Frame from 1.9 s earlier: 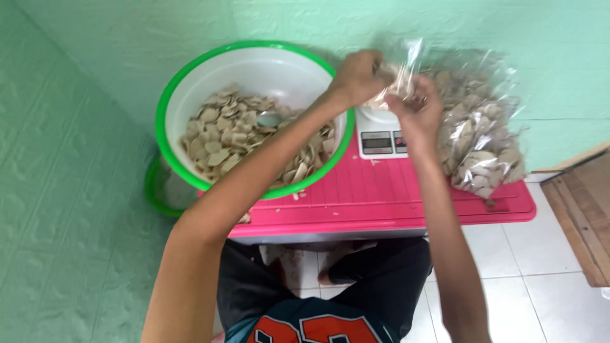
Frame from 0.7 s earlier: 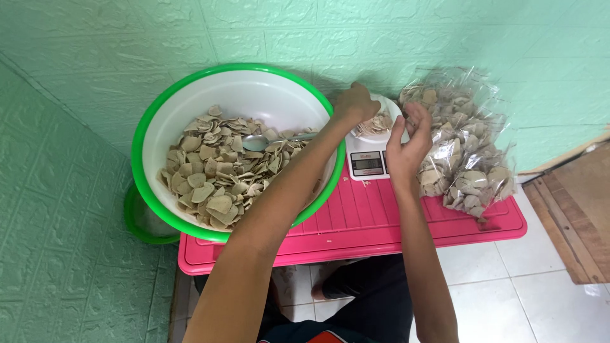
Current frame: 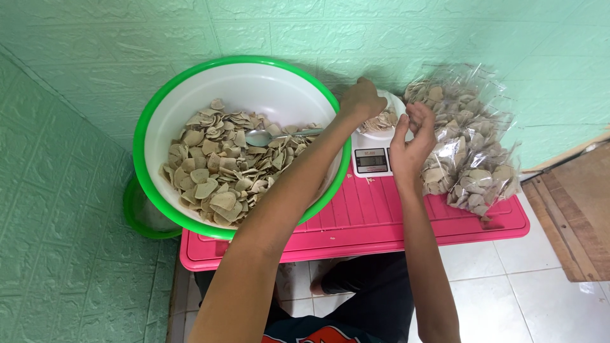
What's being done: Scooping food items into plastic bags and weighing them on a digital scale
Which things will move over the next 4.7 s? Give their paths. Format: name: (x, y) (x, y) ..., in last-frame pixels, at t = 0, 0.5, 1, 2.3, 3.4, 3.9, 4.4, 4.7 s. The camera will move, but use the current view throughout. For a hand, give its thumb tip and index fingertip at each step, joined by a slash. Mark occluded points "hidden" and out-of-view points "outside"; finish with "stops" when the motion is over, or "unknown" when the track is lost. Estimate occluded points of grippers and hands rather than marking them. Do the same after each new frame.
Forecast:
left hand: (385, 96)/(361, 88) (382, 99)/(361, 90) (382, 103)/(361, 90) (373, 107)/(363, 90) (380, 102)/(361, 91) stops

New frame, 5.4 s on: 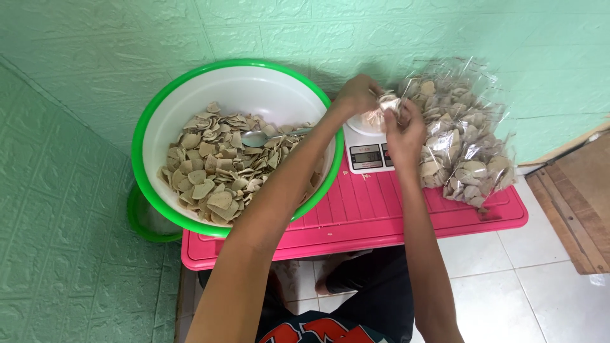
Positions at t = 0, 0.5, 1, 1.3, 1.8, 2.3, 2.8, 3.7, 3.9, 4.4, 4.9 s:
clear plastic bag filled with crackers: (384, 108) (390, 87) (319, 96) (318, 91) (324, 91) (318, 94) (324, 93) (376, 109) stops
left hand: (377, 104)/(382, 94) (381, 91)/(393, 67) outside outside outside outside outside (369, 95)/(374, 84) (369, 93)/(373, 82) (365, 102)/(367, 92) (364, 102)/(366, 93)
right hand: (389, 110)/(402, 98) (386, 89)/(395, 79) (319, 110)/(312, 76) (317, 100)/(314, 70) (324, 101)/(312, 83) (317, 104)/(308, 81) (315, 96)/(321, 75) (383, 101)/(396, 96) (383, 99)/(404, 91) (394, 97)/(415, 87) (390, 100)/(412, 89)

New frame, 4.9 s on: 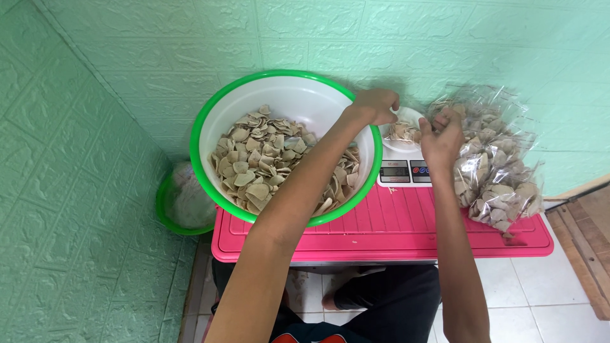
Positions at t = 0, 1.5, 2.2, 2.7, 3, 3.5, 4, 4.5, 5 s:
clear plastic bag filled with crackers: (403, 131) (492, 195) stops
small clear plastic bag: hidden hidden hidden hidden hidden hidden hidden (143, 186) (120, 152)
left hand: (395, 119)/(398, 110) (387, 124)/(391, 118) (387, 123)/(392, 115) (423, 70)/(428, 61) (343, 62)/(348, 55) (121, 167)/(116, 153) (190, 218)/(177, 198) (160, 194)/(166, 200) (98, 152)/(105, 143)
right hand: (422, 118)/(444, 110) (488, 201)/(499, 195) (488, 212)/(541, 210) (467, 209)/(495, 194) (374, 143)/(382, 122) (90, 197)/(84, 164) (147, 191)/(156, 191) (140, 178)/(149, 181) (72, 139)/(65, 115)

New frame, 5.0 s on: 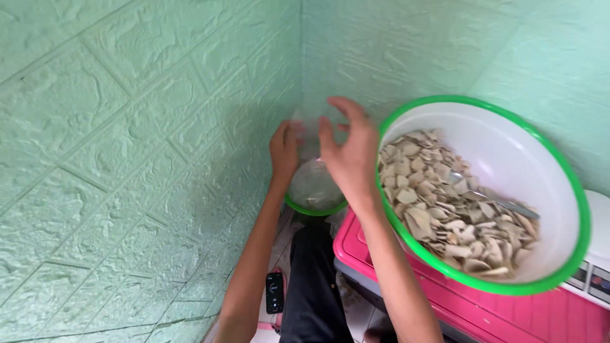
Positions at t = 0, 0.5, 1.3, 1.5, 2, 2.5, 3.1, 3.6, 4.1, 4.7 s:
small clear plastic bag: (307, 133) (295, 155) (295, 152) (321, 122) (489, 102) (492, 98) (492, 109) (507, 112) (486, 132) (501, 130)
left hand: (294, 128)/(298, 121) (301, 164)/(292, 162) (295, 152)/(290, 155) (317, 114)/(308, 115) (488, 106)/(485, 77) (484, 96)/(466, 93) (476, 118)/(465, 114) (478, 122)/(483, 111) (476, 124)/(483, 112) (475, 130)/(504, 111)
right hand: (325, 120)/(329, 99) (438, 146)/(440, 127) (520, 156)/(518, 143) (499, 145)/(499, 131) (478, 133)/(510, 91) (527, 125)/(526, 116) (511, 131)/(524, 128) (509, 132)/(521, 120) (496, 134)/(504, 128) (503, 132)/(501, 125)

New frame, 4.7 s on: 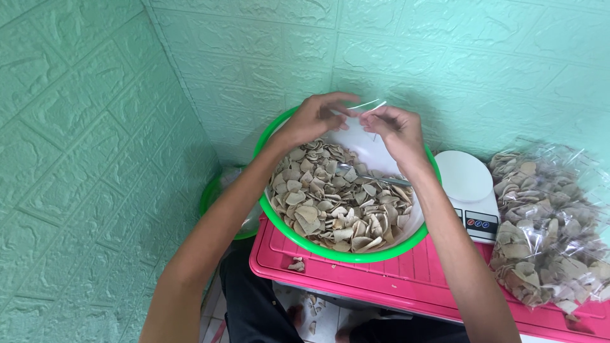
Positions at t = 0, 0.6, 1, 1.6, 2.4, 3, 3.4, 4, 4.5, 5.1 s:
small clear plastic bag: (362, 116) (342, 128) (344, 139) (345, 135) (362, 142) (348, 135) (349, 133) (345, 127) (344, 126) (340, 117)
metal spoon: (373, 176) (373, 176) (373, 176) (373, 176) (373, 176) (372, 177) (369, 157) (381, 135) (366, 147) (374, 139)
left hand: (343, 120)/(360, 98) (356, 139)/(365, 125) (356, 132)/(362, 141) (353, 117)/(366, 106) (346, 160)/(383, 114) (340, 149)/(358, 115) (341, 147)/(359, 109) (339, 143)/(354, 104) (341, 144)/(351, 102) (341, 136)/(343, 96)
right hand: (364, 117)/(360, 111) (350, 139)/(339, 122) (355, 167)/(331, 140) (346, 156)/(329, 130) (348, 140)/(339, 140) (379, 177)/(384, 175) (372, 159)/(373, 162) (384, 125)/(376, 124) (371, 135)/(359, 148) (395, 125)/(383, 130)

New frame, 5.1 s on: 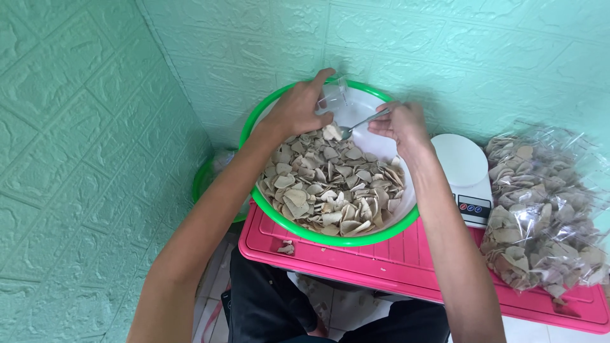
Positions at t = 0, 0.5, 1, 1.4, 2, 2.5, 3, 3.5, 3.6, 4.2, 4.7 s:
small clear plastic bag: (331, 96) (334, 103) (329, 104) (330, 95) (331, 95) (330, 95) (330, 102) (333, 111) (334, 111) (335, 110) (337, 94)
metal spoon: (366, 121) (391, 103) (361, 92) (388, 83) (358, 133) (354, 138) (375, 118) (387, 107) (392, 104) (367, 94) (394, 91)
left hand: (331, 117)/(334, 73) (328, 124)/(333, 87) (334, 122)/(339, 87) (332, 120)/(334, 90) (333, 121)/(334, 89) (334, 118)/(334, 86) (330, 126)/(332, 96) (330, 135)/(340, 106) (330, 138)/(341, 108) (336, 134)/(346, 99) (337, 118)/(341, 76)
right hand: (389, 106)/(376, 111) (436, 94)/(421, 94) (394, 81)/(376, 80) (422, 78)/(406, 75) (364, 121)/(352, 131) (369, 119)/(357, 127) (407, 103)/(401, 101) (427, 94)/(417, 93) (432, 94)/(421, 92) (387, 82)/(377, 86) (428, 79)/(417, 76)

